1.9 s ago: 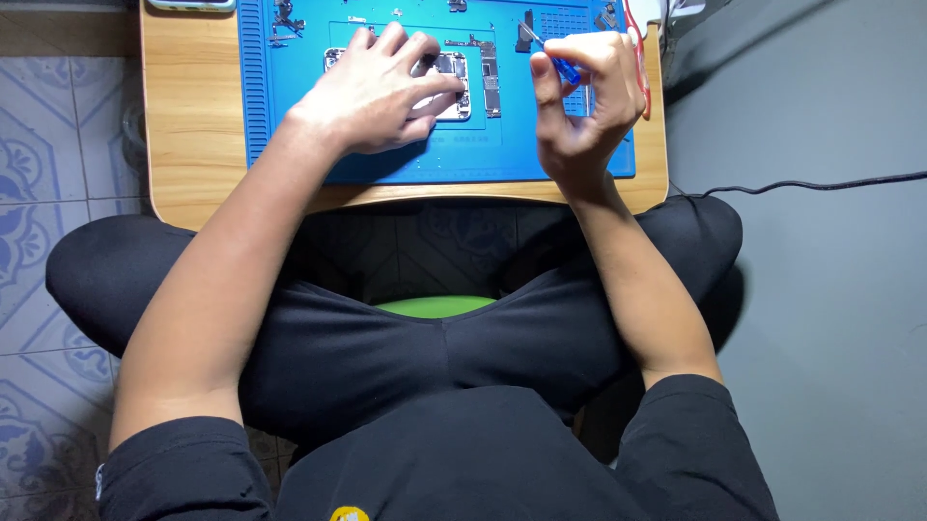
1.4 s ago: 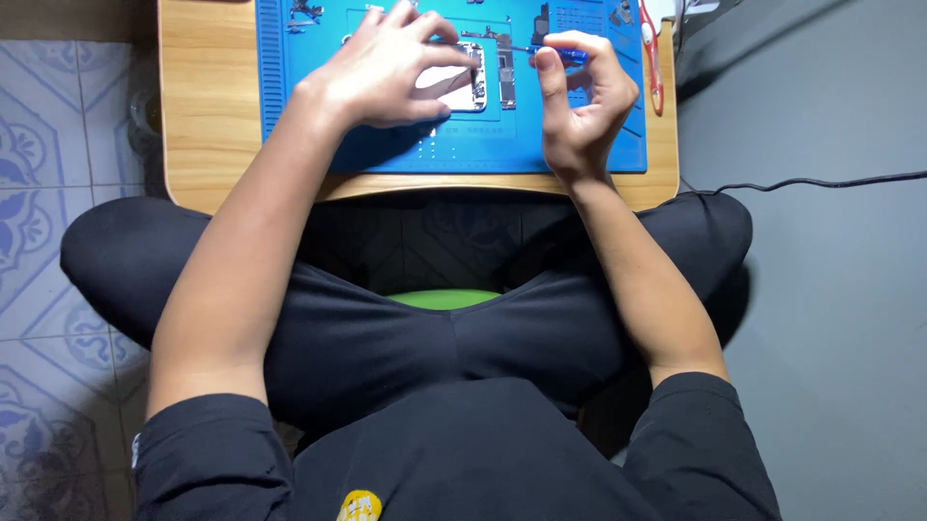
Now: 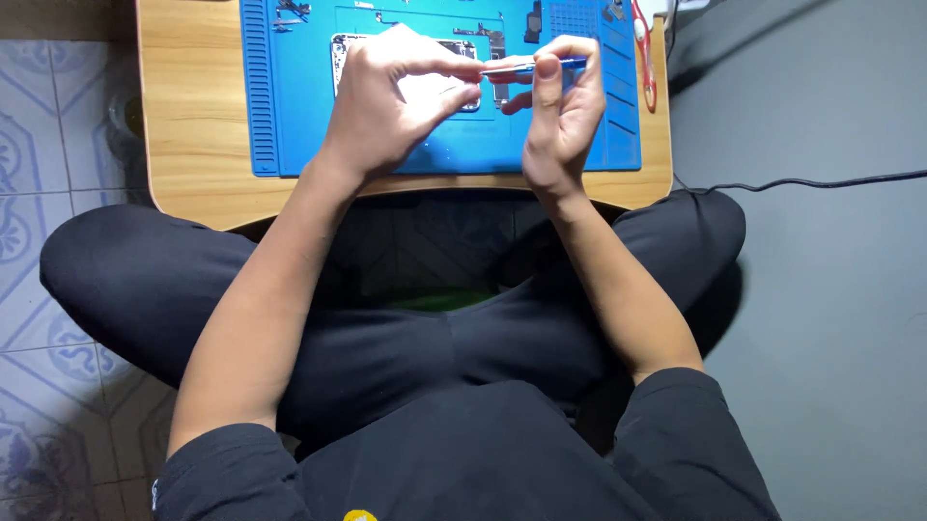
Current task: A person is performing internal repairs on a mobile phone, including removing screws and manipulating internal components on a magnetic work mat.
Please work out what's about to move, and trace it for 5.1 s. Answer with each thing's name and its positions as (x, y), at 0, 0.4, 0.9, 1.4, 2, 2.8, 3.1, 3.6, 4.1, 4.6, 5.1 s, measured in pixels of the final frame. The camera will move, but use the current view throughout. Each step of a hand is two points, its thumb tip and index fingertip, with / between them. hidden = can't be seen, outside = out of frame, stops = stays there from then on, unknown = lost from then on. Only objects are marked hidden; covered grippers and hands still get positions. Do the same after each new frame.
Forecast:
left hand: (475, 94)/(477, 70) (477, 82)/(475, 72) (482, 88)/(480, 74) (477, 94)/(478, 77) (483, 92)/(481, 73) (485, 90)/(477, 78) (490, 92)/(481, 83) (484, 93)/(480, 82) (481, 100)/(475, 86) stops
right hand: (544, 67)/(541, 55) (568, 65)/(558, 54) (556, 64)/(550, 57) (546, 69)/(546, 56) (553, 64)/(549, 52) (557, 62)/(550, 52) (556, 63)/(549, 54) (559, 64)/(550, 55) (555, 67)/(548, 58) stops

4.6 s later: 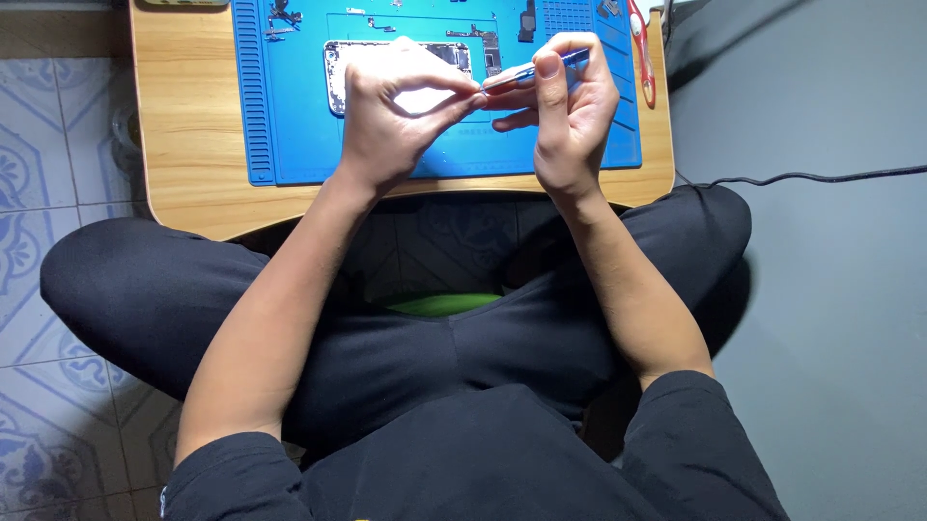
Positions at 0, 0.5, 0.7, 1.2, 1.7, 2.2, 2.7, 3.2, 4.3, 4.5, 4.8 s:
blue precision screwdriver: (543, 68) (543, 67) (543, 67) (548, 61) (498, 53) (490, 60) (490, 58) (486, 57) (476, 49) stops
left hand: (480, 104)/(472, 89) (480, 105)/(472, 90) (480, 103)/(473, 89) (484, 95)/(471, 64) (466, 112)/(449, 101) (465, 113)/(453, 94) (458, 114)/(453, 94) (454, 112)/(453, 92) stops
right hand: (547, 65)/(542, 56) (546, 66)/(543, 58) (547, 66)/(543, 57) (549, 60)/(550, 47) (483, 57)/(483, 54) (476, 65)/(478, 61) (475, 64)/(478, 59) (474, 65)/(477, 60) (470, 48)/(470, 31) stops

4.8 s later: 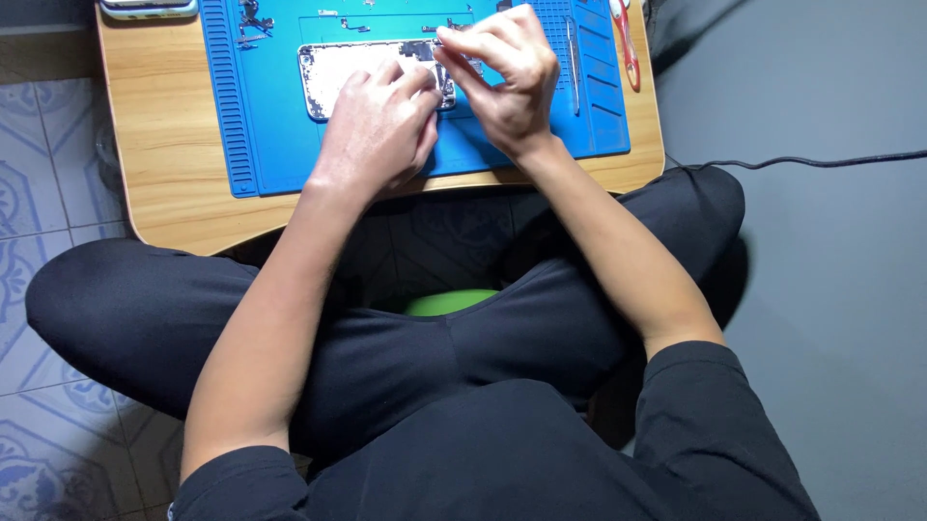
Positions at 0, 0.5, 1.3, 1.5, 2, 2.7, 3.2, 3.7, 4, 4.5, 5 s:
right hand: (437, 49)/(436, 33) (440, 58)/(430, 36) (440, 63)/(435, 47) (437, 62)/(435, 47) (442, 64)/(438, 54) (442, 64)/(435, 50) (438, 64)/(439, 53) (440, 59)/(445, 50) (442, 60)/(444, 40) (441, 61)/(450, 54) (442, 72)/(444, 25)

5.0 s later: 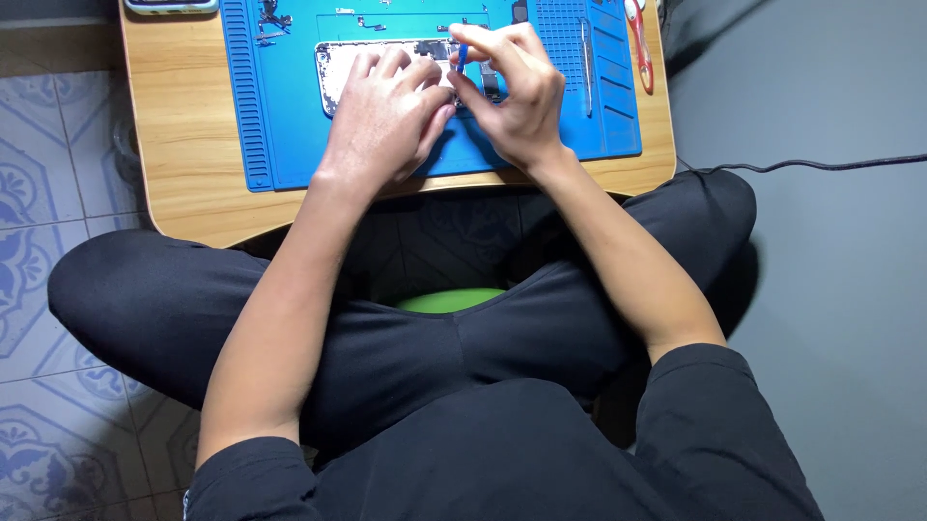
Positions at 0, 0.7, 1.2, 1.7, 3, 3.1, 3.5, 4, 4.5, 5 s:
blue precision screwdriver: (461, 59) (543, 17) (544, 13) (537, 14) (488, 92) (495, 100) (499, 83) (493, 82) hidden hidden
left hand: (446, 101)/(438, 89) (449, 105)/(445, 86) (453, 99)/(448, 79) (451, 97)/(448, 71) (375, 114)/(360, 106) (388, 106)/(381, 96) (441, 91)/(440, 76) (446, 94)/(443, 67) (433, 111)/(424, 111) (438, 115)/(426, 103)
right hand: (452, 71)/(456, 23) (537, 16)/outside (532, 18)/outside (530, 18)/outside (457, 94)/(453, 88) (451, 102)/(447, 95) (450, 87)/(445, 81) (453, 80)/(454, 85) (455, 72)/(463, 65) (456, 76)/(461, 70)

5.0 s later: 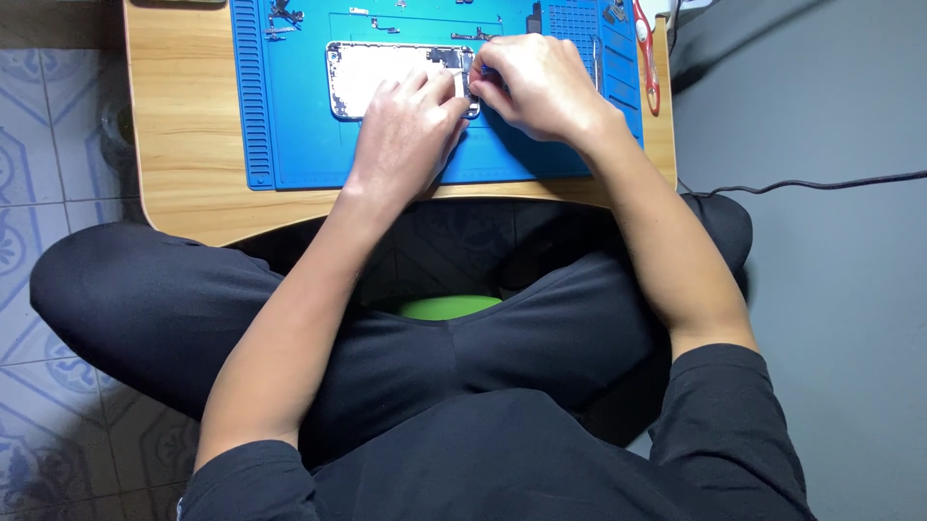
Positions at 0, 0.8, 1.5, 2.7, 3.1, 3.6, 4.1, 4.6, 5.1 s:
blue precision screwdriver: hidden (556, 32) (468, 111) (529, 72) stops
left hand: (461, 118)/(450, 105) (463, 111)/(455, 96) (396, 51)/(403, 33) (467, 101)/(470, 78) (464, 104)/(458, 87) (462, 99)/(456, 89) (467, 102)/(468, 91) stops
right hand: (481, 81)/(486, 75) (548, 17)/(523, 27) (451, 114)/(454, 107) (530, 60)/(531, 56) (521, 65)/(523, 60) (514, 68)/(519, 60) (523, 66)/(523, 59) stops

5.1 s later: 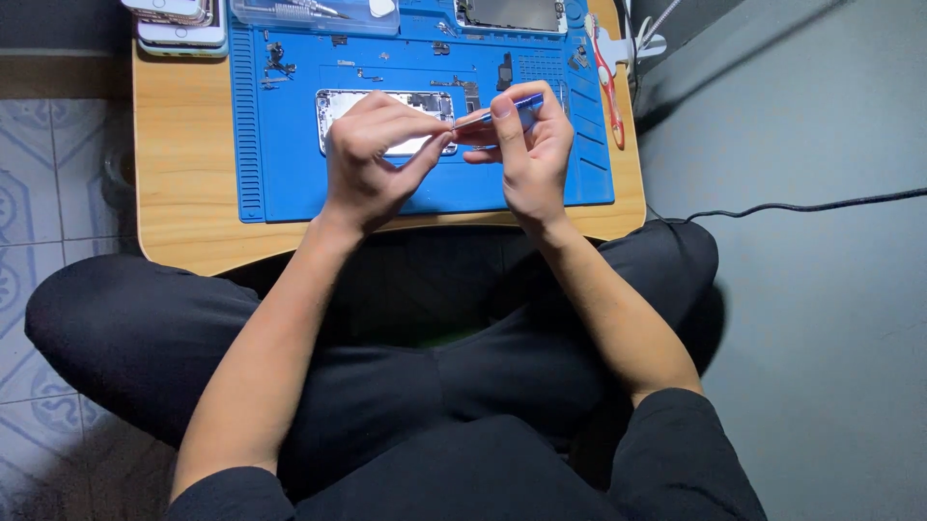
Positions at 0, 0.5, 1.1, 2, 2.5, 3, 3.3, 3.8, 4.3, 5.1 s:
blue precision screwdriver: (507, 109) (513, 105) (476, 120) (476, 117) (473, 116) (462, 102) (460, 99) (462, 98) stops
left hand: (445, 137)/(449, 129) (443, 144)/(442, 117) (439, 154)/(437, 146) (439, 153)/(437, 142) (439, 142)/(436, 126) (438, 140)/(437, 122) (438, 139)/(441, 124) (432, 142)/(441, 123) stops
right hand: (499, 105)/(500, 99) (500, 103)/(502, 98) (461, 122)/(465, 119) (457, 121)/(464, 120) (456, 120)/(458, 116) (458, 99)/(451, 73) (457, 96)/(449, 78) (457, 99)/(453, 84) (457, 104)/(456, 86) (460, 108)/(449, 84)

